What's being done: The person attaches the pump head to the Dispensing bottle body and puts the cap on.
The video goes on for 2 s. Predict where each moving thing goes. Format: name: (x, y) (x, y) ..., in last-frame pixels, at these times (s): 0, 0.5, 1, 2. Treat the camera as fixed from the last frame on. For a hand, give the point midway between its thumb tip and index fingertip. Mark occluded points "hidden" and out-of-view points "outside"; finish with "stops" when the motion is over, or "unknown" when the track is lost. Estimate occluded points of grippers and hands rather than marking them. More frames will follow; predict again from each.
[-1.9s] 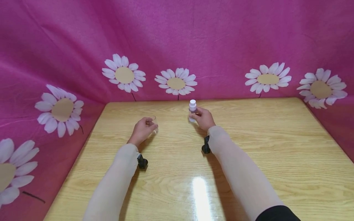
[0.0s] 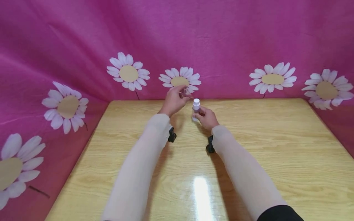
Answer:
clear plastic cap: (186, 95) (195, 96) (197, 102) (197, 102)
left hand: (190, 93) (198, 95) (199, 100) (199, 101)

